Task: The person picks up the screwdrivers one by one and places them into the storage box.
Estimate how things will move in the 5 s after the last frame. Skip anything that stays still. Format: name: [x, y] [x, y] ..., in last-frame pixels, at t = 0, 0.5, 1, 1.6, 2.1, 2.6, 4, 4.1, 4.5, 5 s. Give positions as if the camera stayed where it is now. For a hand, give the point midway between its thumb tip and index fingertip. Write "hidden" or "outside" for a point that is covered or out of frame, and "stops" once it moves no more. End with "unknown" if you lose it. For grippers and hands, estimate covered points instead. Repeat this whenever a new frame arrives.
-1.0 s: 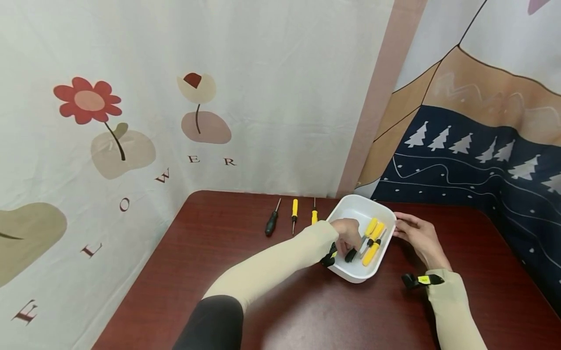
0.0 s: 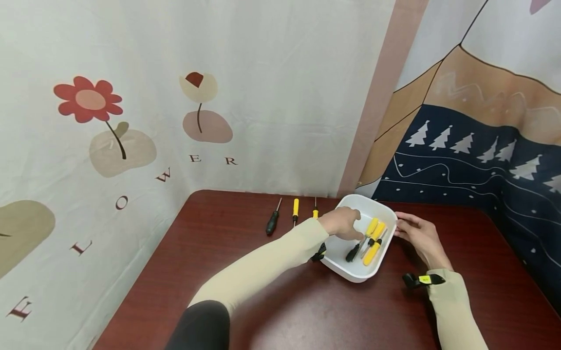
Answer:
left hand: [356, 230] [353, 217] [338, 205] [322, 202] [307, 198] [292, 199] [267, 218] [267, 219] [268, 218] [274, 217]

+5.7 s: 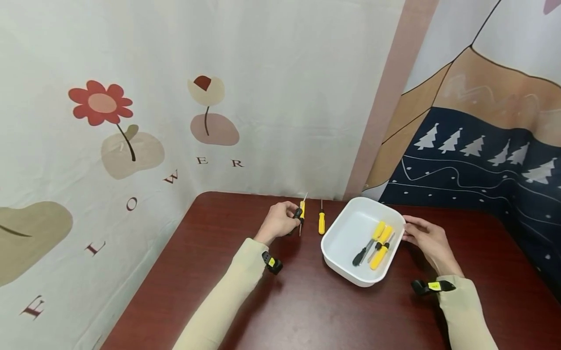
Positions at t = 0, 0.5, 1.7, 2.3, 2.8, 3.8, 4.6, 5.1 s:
black-handled screwdriver: [298, 213] [306, 214] [336, 213] [346, 217] [353, 220] [356, 231] [357, 243] [359, 246]
left hand: [292, 217] [301, 216] [328, 216] [339, 220] [344, 224] [353, 230] [356, 238] [357, 240]

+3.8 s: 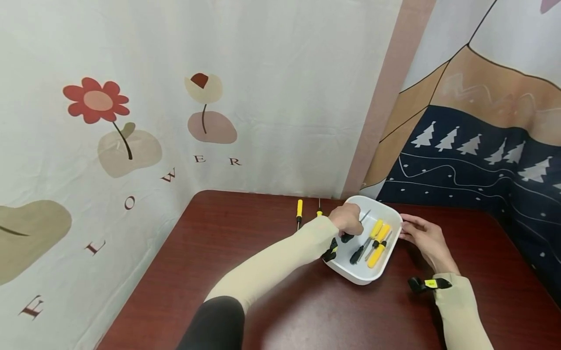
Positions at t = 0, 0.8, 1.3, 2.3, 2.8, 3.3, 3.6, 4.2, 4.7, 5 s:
black-handled screwdriver: [353, 229] [354, 241] [355, 244] [355, 244] [354, 243] [357, 239] stops
left hand: [350, 228] [353, 236] [355, 238] [356, 239] [357, 237] [363, 229] [364, 219] [348, 203] [330, 197] [320, 196]

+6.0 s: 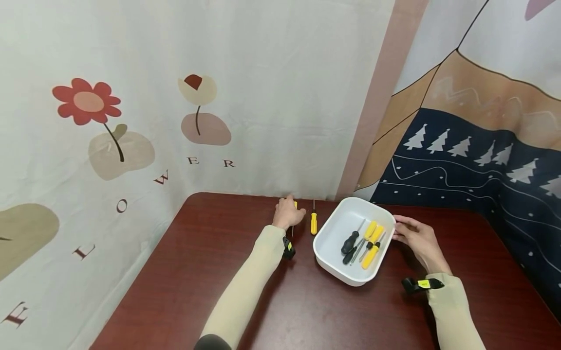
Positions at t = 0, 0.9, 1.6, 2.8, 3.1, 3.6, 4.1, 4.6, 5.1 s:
yellow screwdriver with black collar: [295, 207] [295, 209] [299, 210] [322, 204] [328, 205] [338, 210] [345, 210] [348, 212] [354, 214]
left hand: [291, 202] [288, 213] [291, 206] [318, 200] [325, 201] [334, 205] [341, 208] [345, 211] [348, 214]

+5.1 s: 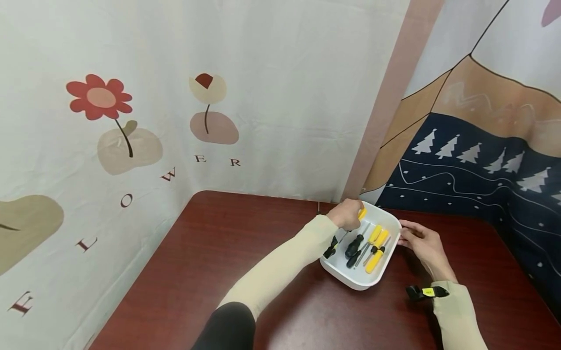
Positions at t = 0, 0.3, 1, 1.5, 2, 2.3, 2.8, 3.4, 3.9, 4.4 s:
yellow screwdriver with black collar: [360, 217] [361, 217] [364, 222] [364, 224] [365, 223] [365, 223] [361, 226] [357, 231] stops
left hand: [353, 217] [355, 220] [354, 228] [354, 229] [354, 229] [356, 228] [367, 218] [360, 199] [345, 190] [334, 192]

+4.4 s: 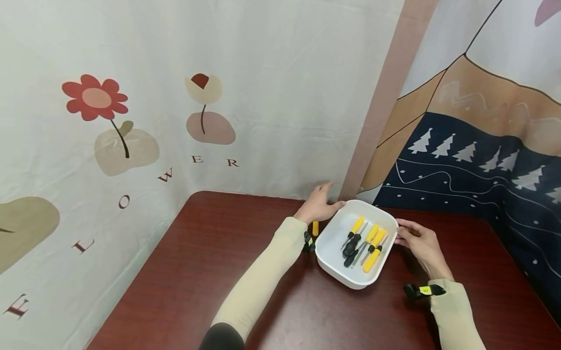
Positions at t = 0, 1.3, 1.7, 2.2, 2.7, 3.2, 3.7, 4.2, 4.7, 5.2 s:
yellow-handled screwdriver: [316, 226] [315, 225] [316, 216] [316, 216] [316, 215] [318, 212] [326, 209] [335, 209] [348, 213] [353, 217]
left hand: [331, 192] [312, 218] [307, 224] [308, 222] [310, 216] [313, 209] [320, 205] [329, 207] [341, 215] [347, 225]

